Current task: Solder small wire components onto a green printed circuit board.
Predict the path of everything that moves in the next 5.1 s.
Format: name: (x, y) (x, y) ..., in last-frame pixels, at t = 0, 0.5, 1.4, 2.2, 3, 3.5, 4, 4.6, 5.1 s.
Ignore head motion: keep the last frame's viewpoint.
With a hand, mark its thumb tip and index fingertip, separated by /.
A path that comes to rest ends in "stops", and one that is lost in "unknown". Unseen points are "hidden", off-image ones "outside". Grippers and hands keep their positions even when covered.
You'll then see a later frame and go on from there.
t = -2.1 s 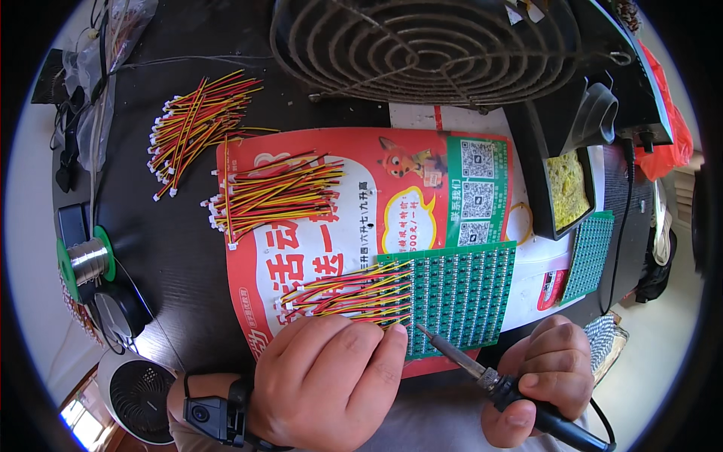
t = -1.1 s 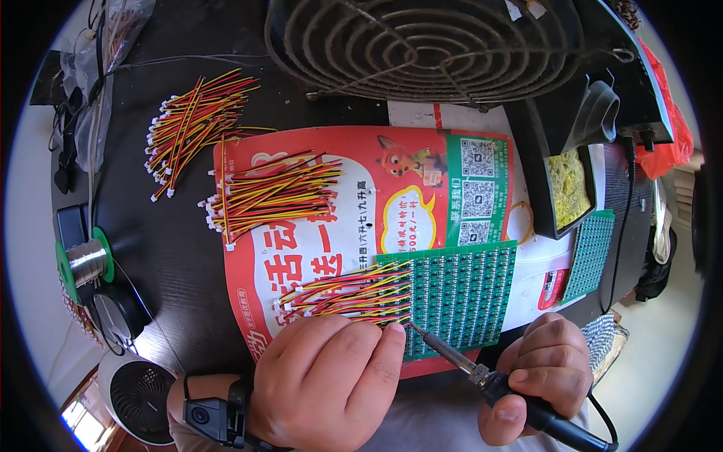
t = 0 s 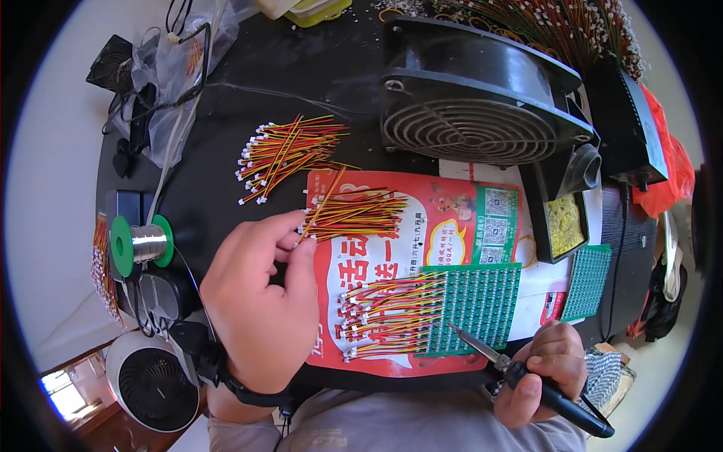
black-handled soldering iron: (519, 374) (515, 374) (513, 375) (503, 373) (512, 377) (505, 373) stops
red-yellow-black wire with white connector: (322, 205) (355, 347) (430, 357) (407, 323) stops
left hand: (302, 241)/(298, 221) (363, 315)/(358, 311) (414, 359)/(438, 347) (410, 354)/(426, 330) (412, 350)/(434, 325) (415, 346)/(436, 330) (403, 346)/(422, 332) (411, 343)/(431, 328) (403, 344)/(422, 330)
right hand: (517, 380)/(533, 361) (515, 385)/(532, 364) (508, 380)/(526, 365) (497, 382)/(515, 365) (509, 391)/(526, 371) (494, 384)/(519, 365) (486, 384)/(513, 365) (500, 386)/(516, 368) (495, 380)/(515, 363)

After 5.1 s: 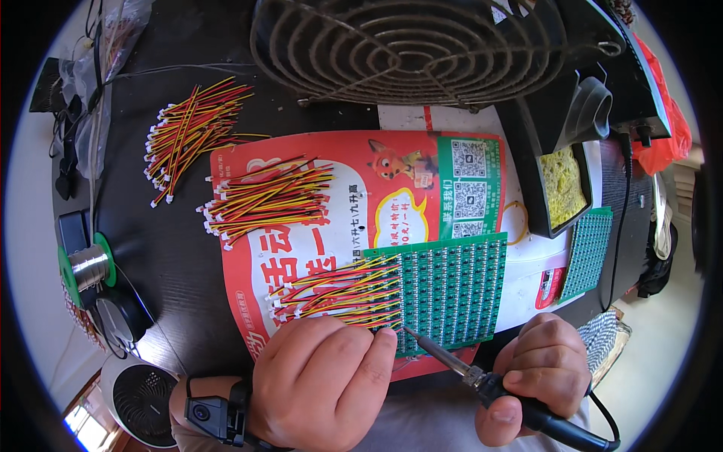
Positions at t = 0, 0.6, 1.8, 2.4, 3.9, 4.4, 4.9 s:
black-handled soldering iron: (491, 389) (489, 389) (514, 392) (513, 390) (512, 393) (504, 393) (502, 391)
red-yellow-black wire with white connector: (364, 323) (362, 324) (341, 363) (341, 363) (341, 363) hidden hidden
red-yellow-black wire with white connector: hidden hidden (251, 202) (276, 220) (314, 306) (344, 363) (367, 340)
left hand: (365, 350)/(383, 336) (366, 350)/(380, 336) (228, 249)/(220, 229) (257, 278)/(239, 261) (322, 345)/(294, 299) (339, 350)/(342, 349) (380, 360)/(404, 347)
right hand: (480, 405)/(508, 375) (477, 407)/(503, 375) (522, 411)/(537, 373) (519, 409)/(537, 372) (517, 408)/(537, 373) (507, 412)/(529, 373) (499, 406)/(523, 378)

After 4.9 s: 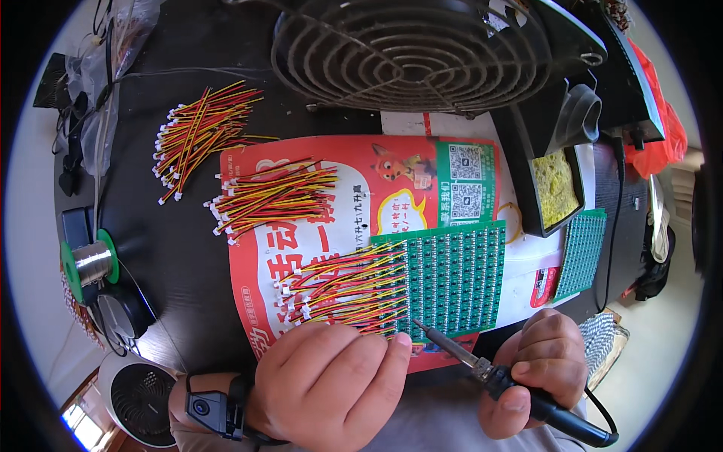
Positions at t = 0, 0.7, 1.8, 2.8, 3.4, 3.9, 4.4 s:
red-yellow-black wire with white connector: (371, 332) (371, 320) (368, 324) (369, 323) (369, 322) (369, 321) (349, 349)
left hand: (382, 352)/(406, 338) (364, 349)/(389, 327) (374, 346)/(397, 333) (373, 345)/(394, 329) (372, 343)/(390, 328) (371, 344)/(392, 328) (270, 280)/(266, 261)
right hand: (497, 395)/(520, 368) (483, 393)/(511, 363) (487, 396)/(511, 367) (487, 399)/(510, 370) (484, 403)/(510, 372) (497, 403)/(517, 374) (507, 399)/(527, 370)

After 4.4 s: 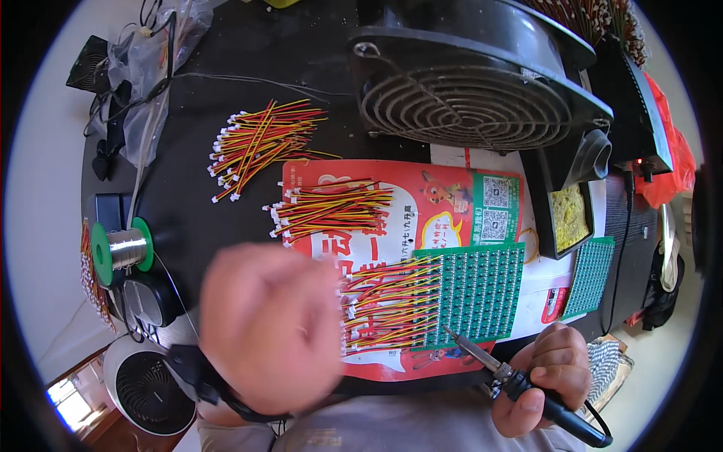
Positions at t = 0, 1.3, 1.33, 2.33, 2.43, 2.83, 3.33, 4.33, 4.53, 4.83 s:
black-handled soldering iron: (517, 383) (522, 377) (522, 374) (518, 382) (517, 381) (512, 383) (505, 383) (502, 383) (509, 391) (507, 387)
red-yellow-black wire with white connector: hidden (347, 288) (351, 293) (417, 351) (415, 346) (399, 334) (401, 330) (399, 335) stops
left hand: (317, 283)/(319, 265) (329, 310)/(335, 306) (341, 315)/(341, 311) (415, 365)/(434, 351) (413, 365)/(433, 351) (404, 355)/(422, 344) (403, 354)/(422, 338) (406, 351)/(423, 341) (408, 348)/(424, 338) (398, 328)/(400, 318)
right hand: (518, 398)/(536, 373) (501, 437)/(538, 361) (498, 439)/(537, 360) (517, 392)/(533, 370) (519, 395)/(533, 371) (504, 399)/(525, 374) (497, 398)/(517, 376) (494, 394)/(513, 372) (503, 403)/(523, 380) (501, 398)/(520, 378)

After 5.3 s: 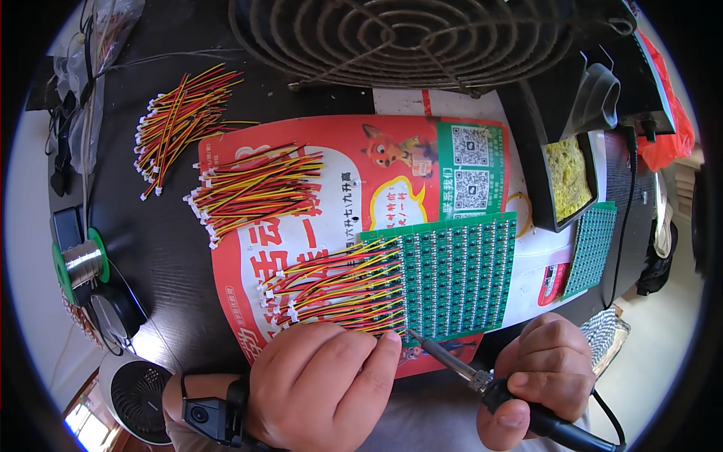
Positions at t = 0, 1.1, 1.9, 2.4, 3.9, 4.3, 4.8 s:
black-handled soldering iron: (497, 393) (508, 401) (493, 395) (493, 394) (515, 399) stops
red-yellow-black wire with white connector: (366, 328) (366, 325) (363, 329) (364, 328) (341, 356) stops
red-yellow-black wire with white connector: hidden hidden hidden hidden (261, 229) (239, 280) (303, 339)
left hand: (369, 351)/(392, 337) (368, 350)/(391, 334) (367, 348)/(391, 339) (368, 349)/(390, 338) (212, 245)/(211, 233) (232, 277)/(219, 250) (284, 337)/(290, 299)
right hand: (489, 415)/(516, 378) (503, 427)/(522, 389) (484, 414)/(509, 381) (484, 417)/(511, 380) (517, 413)/(537, 377) stops

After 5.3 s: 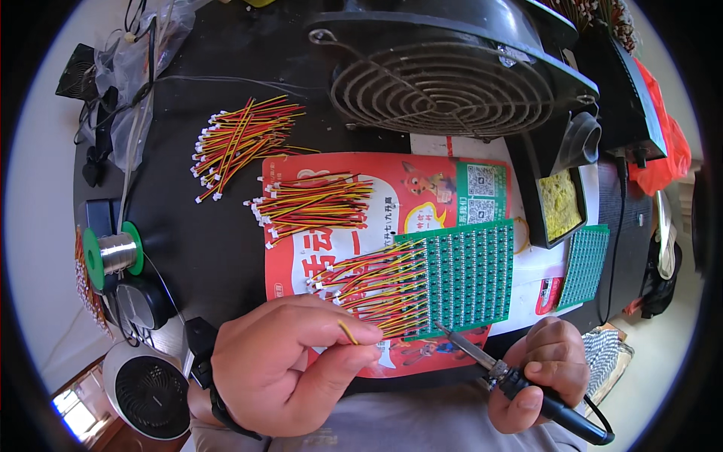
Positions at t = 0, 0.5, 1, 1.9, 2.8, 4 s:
black-handled soldering iron: (514, 382) (511, 376) (510, 380) (504, 377) (508, 382) (499, 377)
red-yellow-black wire with white connector: (349, 334) (423, 374) (416, 351) (402, 328) (399, 328) hidden
left hand: (354, 345)/(357, 335) (386, 362)/(414, 354) (414, 354)/(431, 343) (393, 347)/(414, 333) (395, 346)/(412, 335) unknown
right hand: (515, 394)/(531, 367) (512, 386)/(528, 365) (511, 394)/(527, 373) (503, 390)/(522, 369) (508, 400)/(524, 370) (493, 392)/(516, 368)

